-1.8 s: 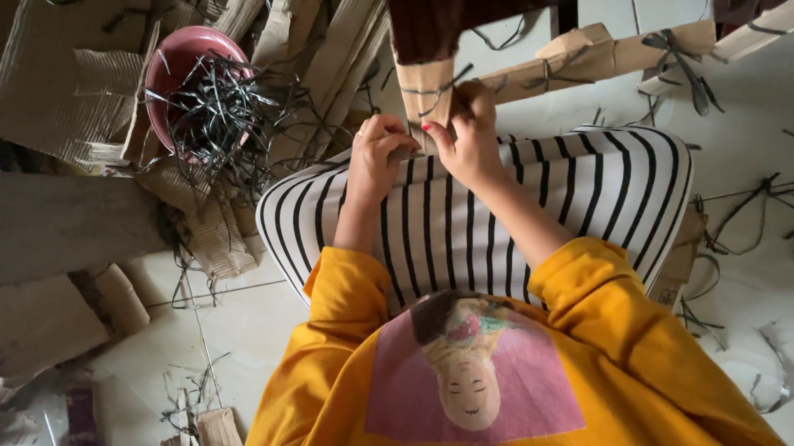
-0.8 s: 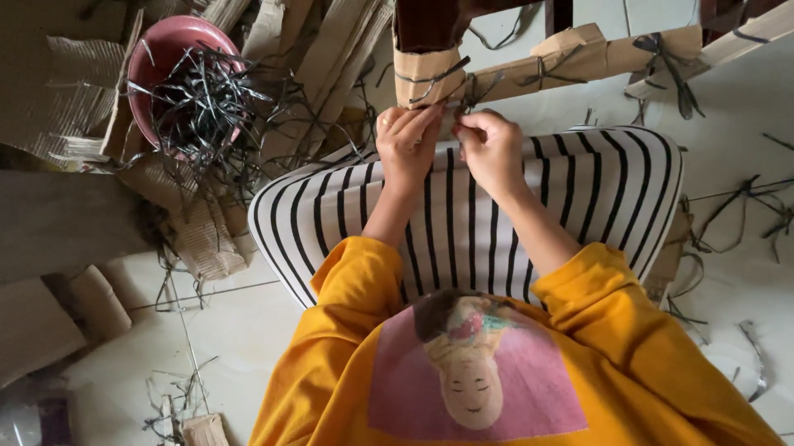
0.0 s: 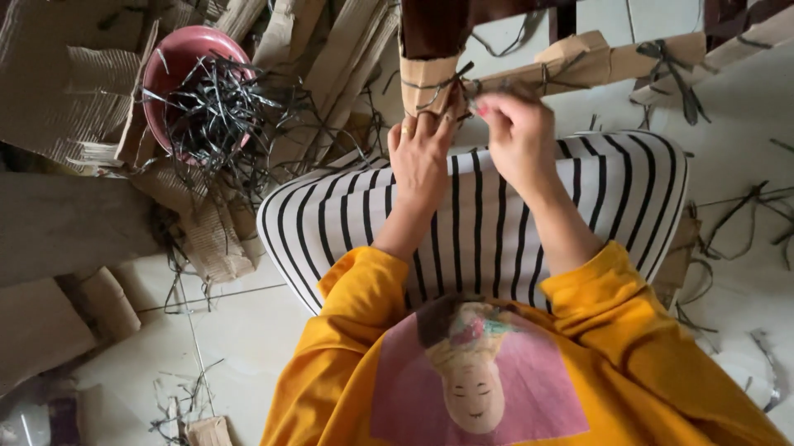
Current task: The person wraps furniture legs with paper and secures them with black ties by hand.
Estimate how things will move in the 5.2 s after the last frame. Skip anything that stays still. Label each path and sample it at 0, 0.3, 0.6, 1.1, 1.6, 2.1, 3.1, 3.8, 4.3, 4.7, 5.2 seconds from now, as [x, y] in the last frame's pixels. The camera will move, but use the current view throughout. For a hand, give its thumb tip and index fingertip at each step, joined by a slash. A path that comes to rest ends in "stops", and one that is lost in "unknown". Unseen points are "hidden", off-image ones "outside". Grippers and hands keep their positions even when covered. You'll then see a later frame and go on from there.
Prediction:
black plastic tie: [469, 94] [483, 82] [447, 139] [441, 142] [453, 131] [437, 139] [432, 137] [445, 116] [454, 125] [444, 129] [440, 126]
left hand: [435, 138]/[451, 102] [436, 126]/[455, 113] [438, 131]/[448, 128] [444, 131]/[448, 134] [447, 137]/[454, 130] [437, 132]/[442, 131] [436, 142]/[436, 136] [432, 141]/[437, 140] [438, 130]/[446, 129] [436, 129]/[445, 126] [438, 126]/[441, 120]
right hand: [489, 103]/[479, 107] [520, 88]/[511, 82] [457, 145]/[453, 141] [454, 140]/[452, 147] [451, 146]/[450, 149] [446, 135]/[444, 140] [441, 140]/[440, 141] [471, 104]/[485, 121] [467, 124]/[470, 139] [438, 143]/[437, 149] [453, 127]/[445, 130]

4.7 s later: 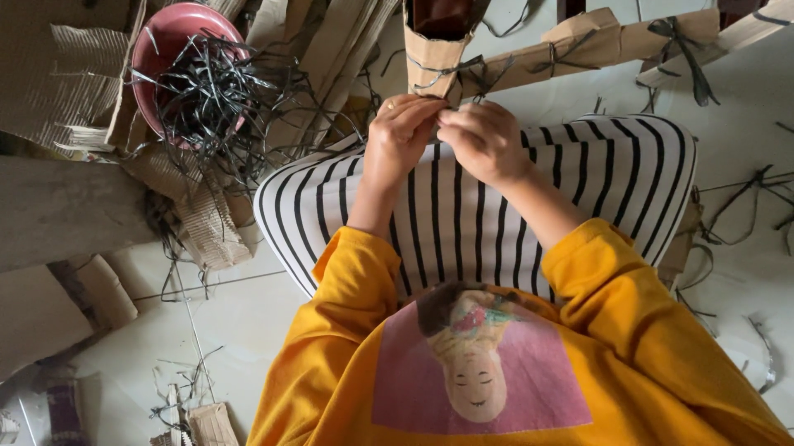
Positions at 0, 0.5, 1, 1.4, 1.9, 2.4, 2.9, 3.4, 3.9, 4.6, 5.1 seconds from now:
black plastic tie: [443, 108] [438, 105] [431, 100] [433, 104] [435, 109] [433, 104] [424, 90] stops
black plastic tie: hidden hidden hidden hidden hidden hidden [347, 134] [341, 120] [430, 150] [446, 142] [449, 96]
left hand: [435, 109]/[444, 106] [437, 106]/[439, 99] [443, 121]/[410, 90] [435, 114]/[408, 109] [430, 122]/[408, 101] [418, 103]/[392, 113] [449, 200]/[451, 207] [444, 191]/[443, 199] [398, 127]/[399, 123] [452, 146]/[446, 144] [429, 105]/[424, 102]
right hand: [436, 123]/[435, 129] [452, 107]/[443, 111] [458, 100]/[444, 101] [460, 108]/[447, 109] [444, 115]/[441, 113] [451, 97]/[454, 93] [367, 142]/[361, 144] [357, 126]/[342, 125] [455, 159]/[443, 161] [460, 153]/[451, 141] [473, 91]/[472, 87]

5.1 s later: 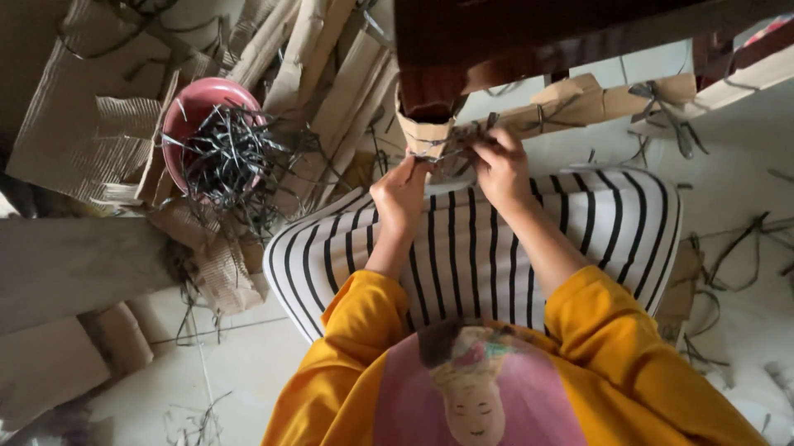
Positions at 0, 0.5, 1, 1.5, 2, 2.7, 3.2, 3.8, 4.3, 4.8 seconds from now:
black plastic tie: [449, 154] [478, 174] [518, 170] [460, 182] [458, 159] [458, 174] [504, 175] [518, 127] [508, 133] [488, 144]
left hand: [430, 162]/[425, 160] [433, 157]/[420, 143] [444, 198]/[440, 197] [453, 185]/[451, 182] [418, 164]/[424, 171] [434, 163]/[437, 172] [412, 183]/[410, 149] [411, 194]/[386, 164] stops
right hand: [472, 147]/[470, 144] [484, 185]/[483, 181] [519, 180]/[522, 166] [486, 190]/[459, 177] [495, 160]/[490, 165] [481, 184]/[479, 181] [544, 172]/[524, 170] [529, 141]/[519, 141] [514, 144]/[509, 147] [508, 143]/[499, 141]

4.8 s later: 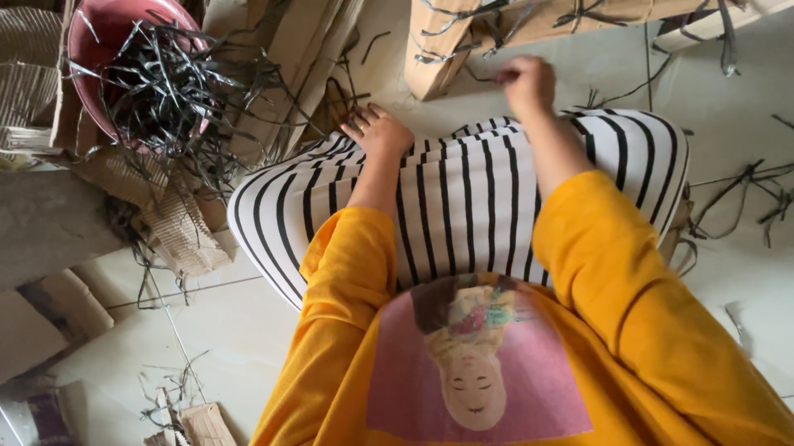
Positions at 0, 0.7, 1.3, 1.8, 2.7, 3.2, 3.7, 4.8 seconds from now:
black plastic tie: [484, 78] [485, 87] [476, 66] [489, 64] [523, 39] [483, 63] [484, 87] [485, 79]
left hand: [397, 137]/[368, 102] [399, 137]/[371, 102] [401, 138]/[380, 104] [405, 137]/[379, 109] [409, 138]/[385, 110] [411, 137]/[388, 114] [411, 135]/[391, 116] [427, 130]/[407, 119]
right hand: [506, 77]/[497, 74] [511, 119]/[507, 104] [489, 80]/[488, 88] [504, 95]/[504, 79] [534, 59]/[524, 47] [500, 103]/[505, 103] [498, 78]/[490, 72] [504, 100]/[480, 94]

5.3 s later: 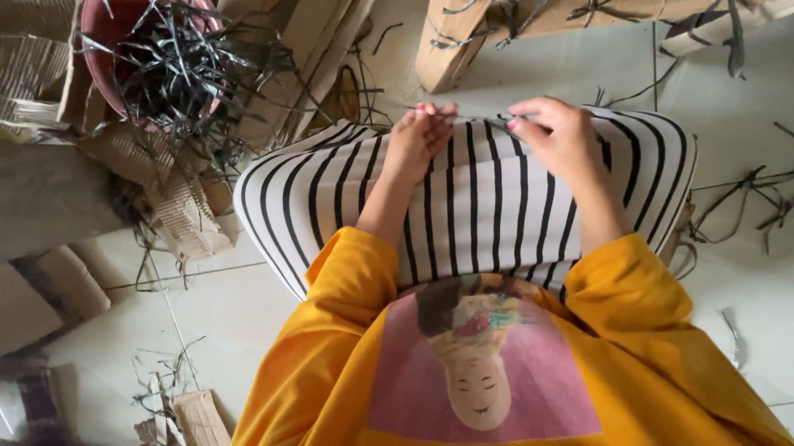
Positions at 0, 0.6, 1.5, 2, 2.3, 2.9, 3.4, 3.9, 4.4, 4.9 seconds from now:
black plastic tie: [478, 119] [510, 83] [530, 67] [507, 58] [505, 47] [516, 47] [428, 38] [401, 66] [447, 95] [437, 87]
left hand: [421, 104]/[431, 110] [459, 136]/[458, 145] [463, 139]/[459, 142] [464, 139]/[459, 141] [463, 138]/[458, 139] [388, 45]/[391, 24] [408, 36]/[410, 40] [382, 90]/[375, 94] [445, 101]/[443, 104] [439, 101]/[434, 105]
right hand: [514, 123]/[507, 110] [565, 98]/[572, 94] [559, 92]/[562, 90] [527, 60]/[524, 62] [514, 48]/[511, 50] [503, 52]/[504, 58] [504, 53]/[506, 39] [474, 71]/[470, 68] [465, 121]/[457, 122] [450, 104]/[445, 93]

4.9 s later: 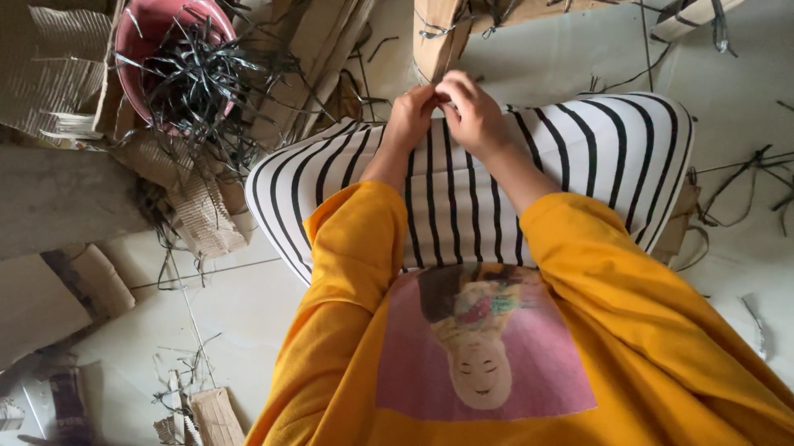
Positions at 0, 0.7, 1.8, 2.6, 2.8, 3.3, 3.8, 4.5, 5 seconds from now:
left hand: [436, 101]/[432, 105] [414, 85]/[419, 84] [381, 79]/[388, 79] [427, 80]/[425, 83] [426, 78]/[424, 81] [428, 82]/[423, 80] [430, 84]/[423, 81] [429, 86]/[422, 82] [419, 81]/[421, 81]
right hand: [446, 102]/[439, 90] [441, 110]/[432, 111] [461, 72]/[466, 74] [459, 78]/[459, 77] [453, 75]/[454, 69] [445, 79]/[450, 84] [427, 90]/[430, 86] [421, 99]/[422, 96] [419, 84]/[427, 83]

